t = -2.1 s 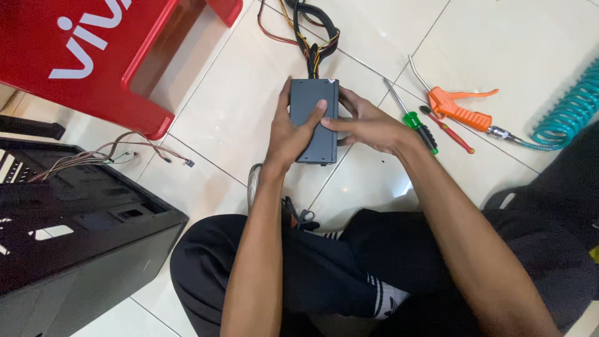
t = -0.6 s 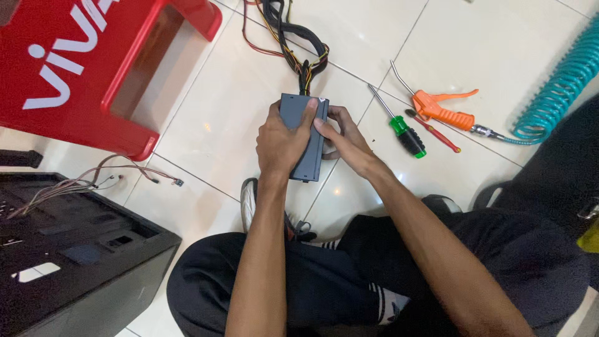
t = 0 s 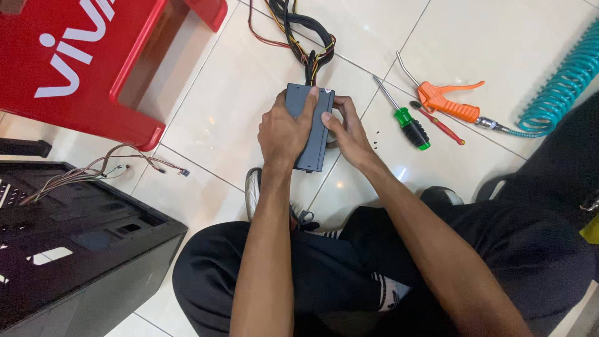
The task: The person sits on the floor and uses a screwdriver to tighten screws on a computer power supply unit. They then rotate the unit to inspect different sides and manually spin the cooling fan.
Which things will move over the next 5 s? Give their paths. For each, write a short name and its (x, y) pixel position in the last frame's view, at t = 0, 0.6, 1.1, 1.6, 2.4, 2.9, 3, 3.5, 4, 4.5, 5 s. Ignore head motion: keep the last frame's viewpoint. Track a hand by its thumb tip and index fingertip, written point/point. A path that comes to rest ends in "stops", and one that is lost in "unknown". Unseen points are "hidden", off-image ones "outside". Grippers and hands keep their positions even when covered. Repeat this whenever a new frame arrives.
dark gray power supply unit with cables: (307, 127) (304, 124) (290, 127) (283, 98) (282, 103) (280, 104) (281, 105) (281, 104) (275, 100) (277, 92) (278, 95)
left hand: (317, 92)/(290, 98) (323, 96)/(295, 90) (291, 142)/(268, 158) (274, 106)/(246, 112) (308, 109)/(245, 125) (313, 109)/(251, 133) (312, 109)/(250, 133) (311, 113)/(248, 132) (320, 111)/(236, 130) (323, 109)/(237, 120) (317, 105)/(239, 121)
right hand: (323, 117)/(325, 107) (317, 123)/(328, 113) (302, 119)/(304, 75) (293, 98)/(308, 58) (301, 94)/(302, 57) (312, 91)/(314, 68) (309, 87)/(309, 66) (306, 100)/(320, 71) (287, 115)/(287, 87) (284, 97)/(292, 83) (259, 58)/(297, 86)

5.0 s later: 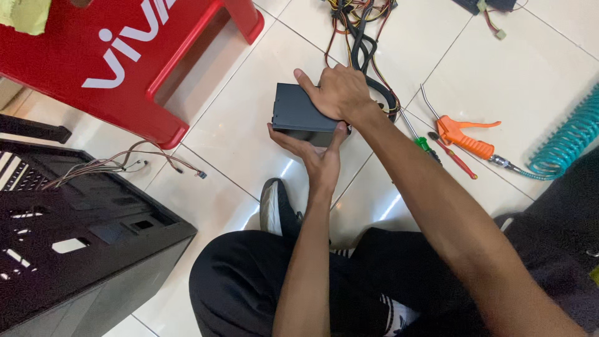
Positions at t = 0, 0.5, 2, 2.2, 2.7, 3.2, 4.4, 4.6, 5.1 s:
dark gray power supply unit with cables: (311, 112) (312, 112) (315, 117) (314, 123) (316, 127) (316, 126) (304, 127) (304, 127) (306, 137)
left hand: (350, 127)/(270, 132) (342, 129)/(271, 126) (341, 145)/(300, 142) (342, 154)/(296, 150) (351, 155)/(313, 148) (347, 156)/(309, 147) (311, 134)/(266, 141) (309, 130)/(264, 141) (313, 142)/(271, 162)
right hand: (297, 76)/(326, 105) (296, 71)/(334, 96) (342, 149)/(352, 98) (345, 152)/(352, 99) (347, 159)/(350, 106) (342, 160)/(350, 109) (318, 138)/(329, 119) (318, 134)/(327, 118) (319, 130)/(326, 119)

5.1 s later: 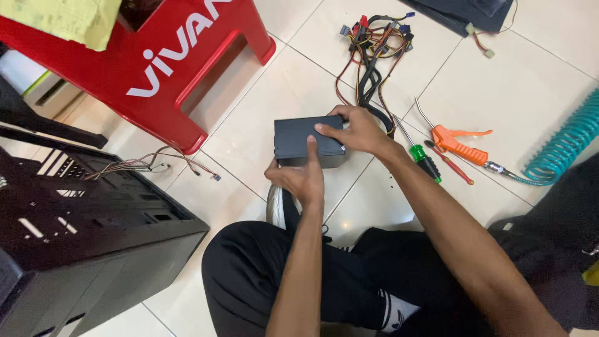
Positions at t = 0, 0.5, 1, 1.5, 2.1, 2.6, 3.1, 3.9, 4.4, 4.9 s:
dark gray power supply unit with cables: (310, 141) (323, 152) (326, 168) (326, 167) (326, 167) (329, 169) stops
left hand: (316, 145)/(279, 164) (333, 149)/(301, 116) (346, 149)/(309, 155) (344, 141)/(314, 160) (334, 135)/(315, 162) (351, 153)/(307, 149) (363, 160)/(326, 158) (364, 161)/(328, 158) (362, 158)/(327, 159) (358, 160)/(324, 157)
right hand: (321, 134)/(328, 125) (323, 151)/(347, 150) (358, 135)/(351, 140) (340, 163)/(341, 143) (339, 164)/(338, 144) (339, 181)/(345, 154) (330, 172)/(342, 151) (337, 179)/(344, 150) (329, 171)/(343, 149) (329, 171)/(344, 147)

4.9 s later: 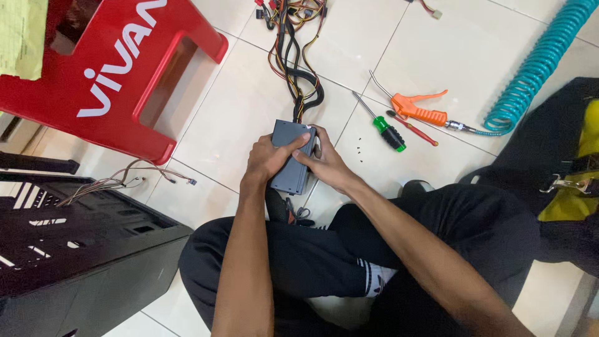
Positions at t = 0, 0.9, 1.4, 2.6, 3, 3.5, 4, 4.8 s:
dark gray power supply unit with cables: (291, 156) (290, 155) (288, 154) (286, 152) (283, 137) (284, 139) stops
left hand: (313, 142)/(286, 145) (313, 137)/(284, 137) (312, 139)/(288, 139) (315, 138)/(292, 138) (306, 126)/(285, 122) (297, 126)/(274, 124) (292, 130)/(274, 125) (305, 117)/(279, 135)
right hand: (288, 157)/(301, 132) (282, 171)/(311, 124) (289, 174)/(307, 126) (295, 156)/(306, 133) (289, 141)/(303, 112) (290, 139)/(304, 119) (289, 139)/(306, 123) (283, 151)/(308, 119)

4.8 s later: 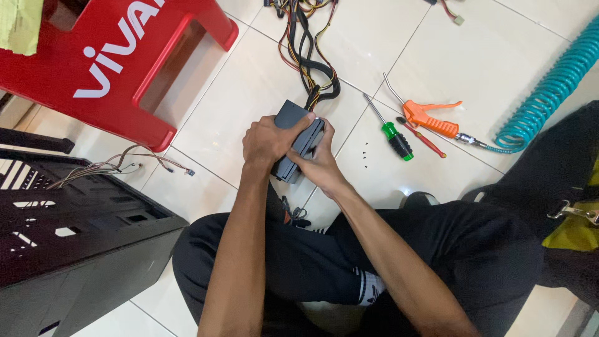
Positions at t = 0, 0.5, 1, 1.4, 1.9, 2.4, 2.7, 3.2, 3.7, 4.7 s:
left hand: (315, 119)/(285, 134) (318, 125)/(288, 134) (312, 134)/(291, 113) (313, 134)/(289, 112) (310, 135)/(289, 113) (311, 134)/(289, 112) (310, 137)/(289, 115) (310, 118)/(282, 136) (304, 116)/(278, 135) (314, 122)/(286, 140)
right hand: (288, 152)/(317, 120) (276, 165)/(317, 119) (285, 160)/(320, 119) (283, 156)/(317, 118) (287, 147)/(329, 117) (324, 138)/(322, 124) (320, 133)/(326, 123) (303, 145)/(323, 133) (297, 140)/(324, 132) (301, 146)/(316, 132)

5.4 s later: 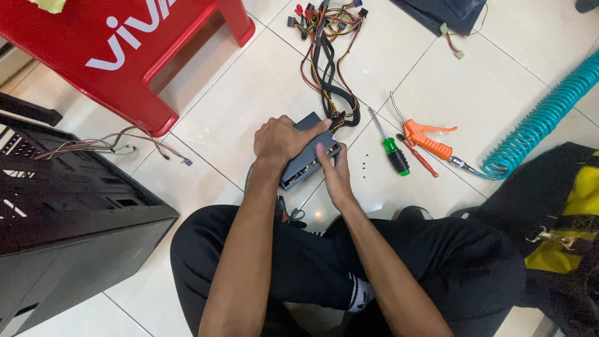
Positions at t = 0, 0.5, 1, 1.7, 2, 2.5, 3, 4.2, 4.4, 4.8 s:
dark gray power supply unit with cables: (306, 150) (306, 150) (305, 153) (304, 152) (301, 154) (302, 157) (297, 149) (303, 134) stops
left hand: (328, 123)/(294, 140) (325, 125)/(293, 141) (320, 135)/(298, 144) (295, 118)/(299, 142) (289, 116)/(296, 133) (258, 135)/(256, 105) (302, 184)/(282, 131) (313, 166)/(270, 117) (311, 165)/(273, 119) (312, 165)/(277, 121)
right hand: (318, 145)/(325, 146) (314, 155)/(337, 138) (295, 117)/(303, 132) (289, 121)/(309, 133) (284, 124)/(294, 119) (278, 127)/(291, 128) (278, 120)/(303, 128) (280, 106)/(313, 129) stops

